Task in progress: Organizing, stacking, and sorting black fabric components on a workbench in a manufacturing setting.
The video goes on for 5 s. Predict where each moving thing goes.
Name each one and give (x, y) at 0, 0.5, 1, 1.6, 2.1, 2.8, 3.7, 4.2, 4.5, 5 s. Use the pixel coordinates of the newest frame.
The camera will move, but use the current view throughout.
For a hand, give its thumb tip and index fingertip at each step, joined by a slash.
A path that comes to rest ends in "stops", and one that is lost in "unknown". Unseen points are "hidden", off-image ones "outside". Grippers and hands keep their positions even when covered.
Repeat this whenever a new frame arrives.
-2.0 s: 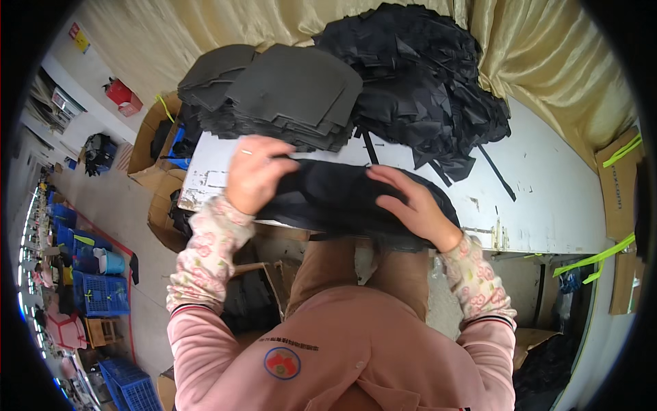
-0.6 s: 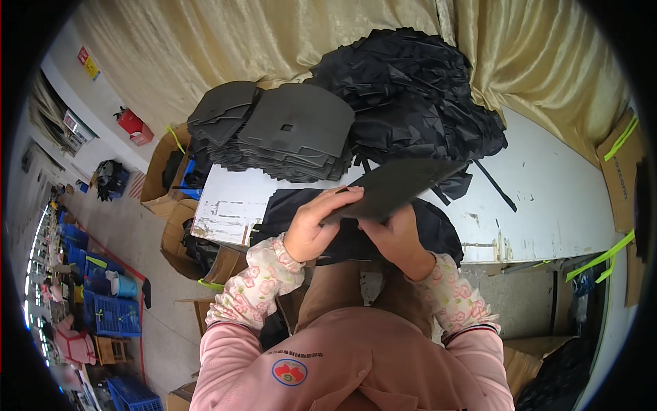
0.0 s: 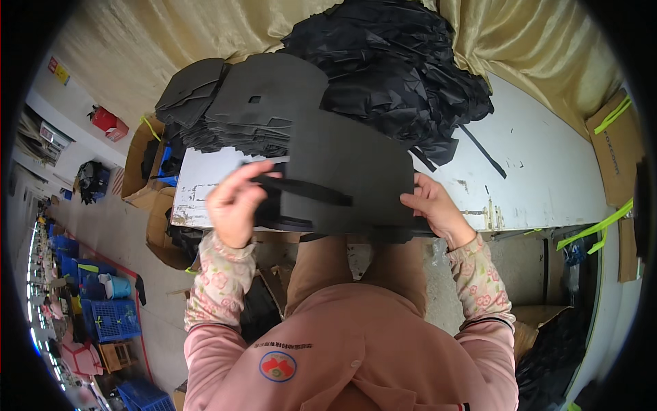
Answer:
gray slotted foam panel: (349, 177) (395, 200) (388, 198) (392, 198) (403, 206) stops
black fabric piece with strap: (287, 206) (318, 197) (302, 188) stops
black fabric piece with strap: hidden hidden hidden hidden (411, 109) (424, 91) (322, 104) (314, 206) (331, 193) (374, 193)
left hand: (266, 193)/(260, 163) (216, 201)/(209, 195) (381, 219)/(392, 219) (385, 225)/(388, 219) (384, 259)/(396, 220) (373, 183)/(373, 163) (261, 71)/(265, 53) (270, 155)/(311, 101) (324, 178)/(338, 147) (320, 243)/(351, 228)
right hand: (405, 197)/(402, 184) (429, 215)/(433, 208) (436, 211)/(436, 204) (433, 218)/(437, 205) (431, 161)/(437, 153) (440, 61)/(447, 65) (382, 116)/(363, 74) (352, 142)/(323, 126) (367, 134)/(348, 112) (424, 79)/(437, 71)

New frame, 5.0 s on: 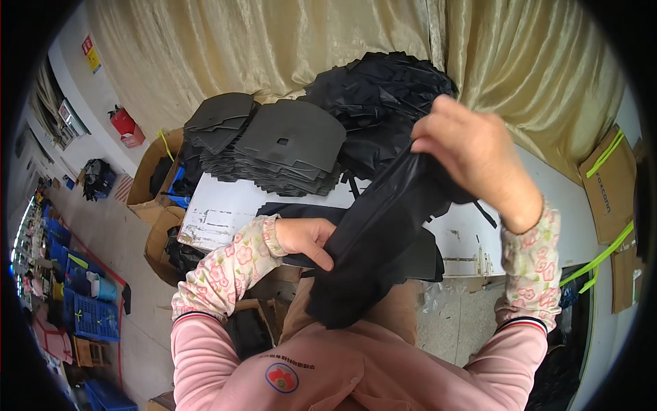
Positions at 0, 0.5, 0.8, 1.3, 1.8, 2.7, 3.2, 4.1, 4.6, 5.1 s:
gray slotted foam panel: (293, 134) (293, 134) (293, 134) (293, 134) (293, 134) (308, 110) (388, 202) (367, 221) (387, 245) (375, 247)
black fabric piece with strap: (380, 231) (353, 228) (341, 220) (340, 239) (328, 226) (331, 236) (296, 227) (300, 231) (318, 241) (317, 236)
left hand: (329, 272)/(355, 263) (265, 230)/(266, 222) (225, 214)/(226, 207) (249, 250)/(256, 231) (324, 259)/(332, 258) (264, 142)/(276, 125) (332, 232)/(351, 200) (247, 197)/(243, 174) (223, 224)/(218, 217) (238, 191)/(234, 181)
right hand: (427, 144)/(437, 139) (452, 183)/(449, 171) (453, 215)/(447, 209) (426, 278)/(416, 273) (332, 238)/(328, 235) (350, 227)/(348, 225) (355, 220)/(356, 216) (403, 240)/(405, 232) (414, 261)/(422, 254) (399, 262)/(411, 253)

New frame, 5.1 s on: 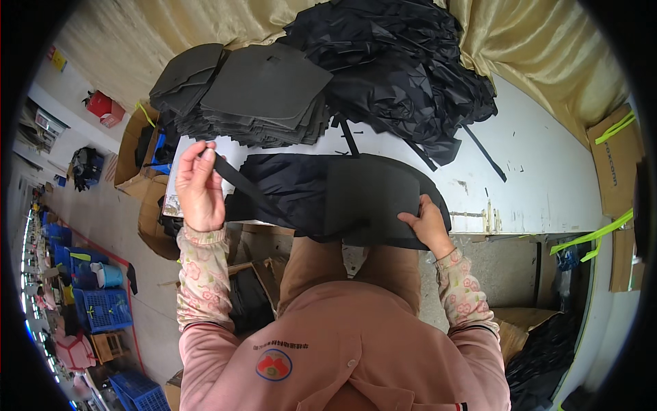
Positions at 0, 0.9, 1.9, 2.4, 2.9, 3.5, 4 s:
gray slotted foam panel: (374, 198) (392, 195) (391, 199) (391, 197) (389, 195) (394, 197) (394, 197)
black fabric piece with strap: (306, 192) (314, 191) (322, 192) (316, 190) stops
left hand: (207, 155)/(200, 143) (368, 266)/(369, 253) (375, 245)/(383, 214) (372, 247)/(387, 227) (371, 249)/(386, 231) (367, 234)/(371, 217) (353, 209)/(357, 205)
right hand: (401, 215)/(414, 204) (425, 206)/(430, 204) (444, 229)/(451, 241) (420, 212)/(428, 211) (394, 215)/(400, 207) (423, 148)/(429, 148) (387, 102)/(398, 102)

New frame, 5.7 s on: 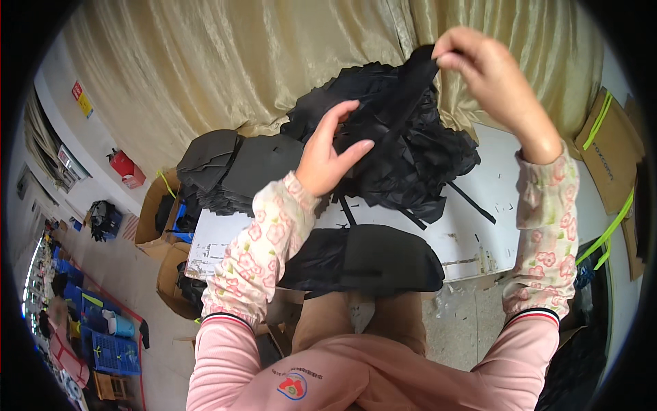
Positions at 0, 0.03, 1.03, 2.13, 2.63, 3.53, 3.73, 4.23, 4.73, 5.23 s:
gray slotted foam panel: (265, 167) (265, 167) (265, 167) (265, 167) (265, 167) (272, 170) (273, 170) (246, 129) (334, 250) (361, 261)
black fabric piece with strap: (390, 118) (394, 111) (398, 216) (334, 259) (323, 260) (322, 255) (324, 254) (328, 260) (270, 268) (294, 273)
left hand: (367, 151)/(355, 111) (372, 143)/(360, 103) (307, 251)/(316, 244) (276, 285)/(277, 274) (249, 268)/(245, 257) (268, 207)/(266, 183) (272, 205)/(269, 185) (204, 143)/(210, 133) (338, 199)/(346, 203) (372, 212)/(379, 214)
right hand: (441, 67)/(443, 63) (447, 52)/(450, 49) (490, 80)/(488, 80) (392, 306)/(383, 273) (391, 304)/(382, 276) (334, 275)/(334, 278) (337, 277)/(334, 277) (351, 247)/(350, 242) (353, 257)/(343, 243) (340, 232)/(333, 217)

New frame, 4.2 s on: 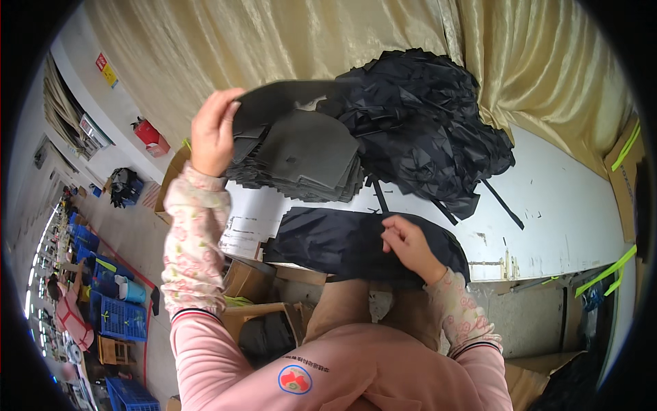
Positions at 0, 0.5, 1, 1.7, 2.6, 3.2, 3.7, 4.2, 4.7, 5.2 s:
gray slotted foam panel: (289, 100) (370, 236) (395, 251) (413, 228) (399, 223) (413, 245) (416, 247) (409, 242) (409, 246) (417, 240)
black fabric piece with strap: (359, 245) (297, 250) (322, 256) (322, 232) (334, 232) (343, 233) stops
left hand: (243, 110)/(251, 100) (382, 184)/(389, 188) (414, 201)/(421, 204) (399, 248)/(401, 227) (380, 250)/(386, 243) (246, 221)/(246, 222) (316, 254)/(321, 260) (407, 265)/(416, 264) (410, 273)/(414, 267) (420, 309)/(428, 291)
right hand: (385, 234)/(384, 229) (387, 245)/(378, 230) (375, 218)/(370, 201) (399, 251)/(401, 233) (437, 239)/(410, 229) (445, 263)/(448, 265) (457, 263)/(459, 265) (461, 257)/(459, 258) (458, 267)/(457, 266) (457, 265)/(459, 265)

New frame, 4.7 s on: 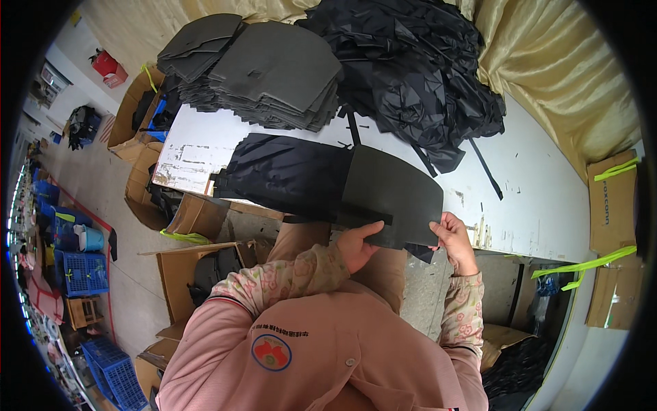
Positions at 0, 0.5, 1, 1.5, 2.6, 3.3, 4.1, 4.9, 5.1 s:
gray slotted foam panel: (392, 196) (401, 188) (412, 207) (412, 207) (412, 207) (412, 207) (412, 207) hidden hidden
black fabric piece with strap: hidden (405, 99) (405, 99) (399, 82) (363, 168) (416, 187) (339, 175) (327, 180) (311, 172)
left hand: (381, 222)/(385, 215) (389, 265)/(400, 246) unknown
right hand: (433, 222)/(432, 221) (431, 220)/(433, 220) (424, 131)/(431, 135) (412, 91)/(421, 94) (466, 141)/(465, 139) (499, 130)/(503, 120) (459, 210)/(450, 203) (367, 215)/(369, 200) (323, 176)/(314, 178)

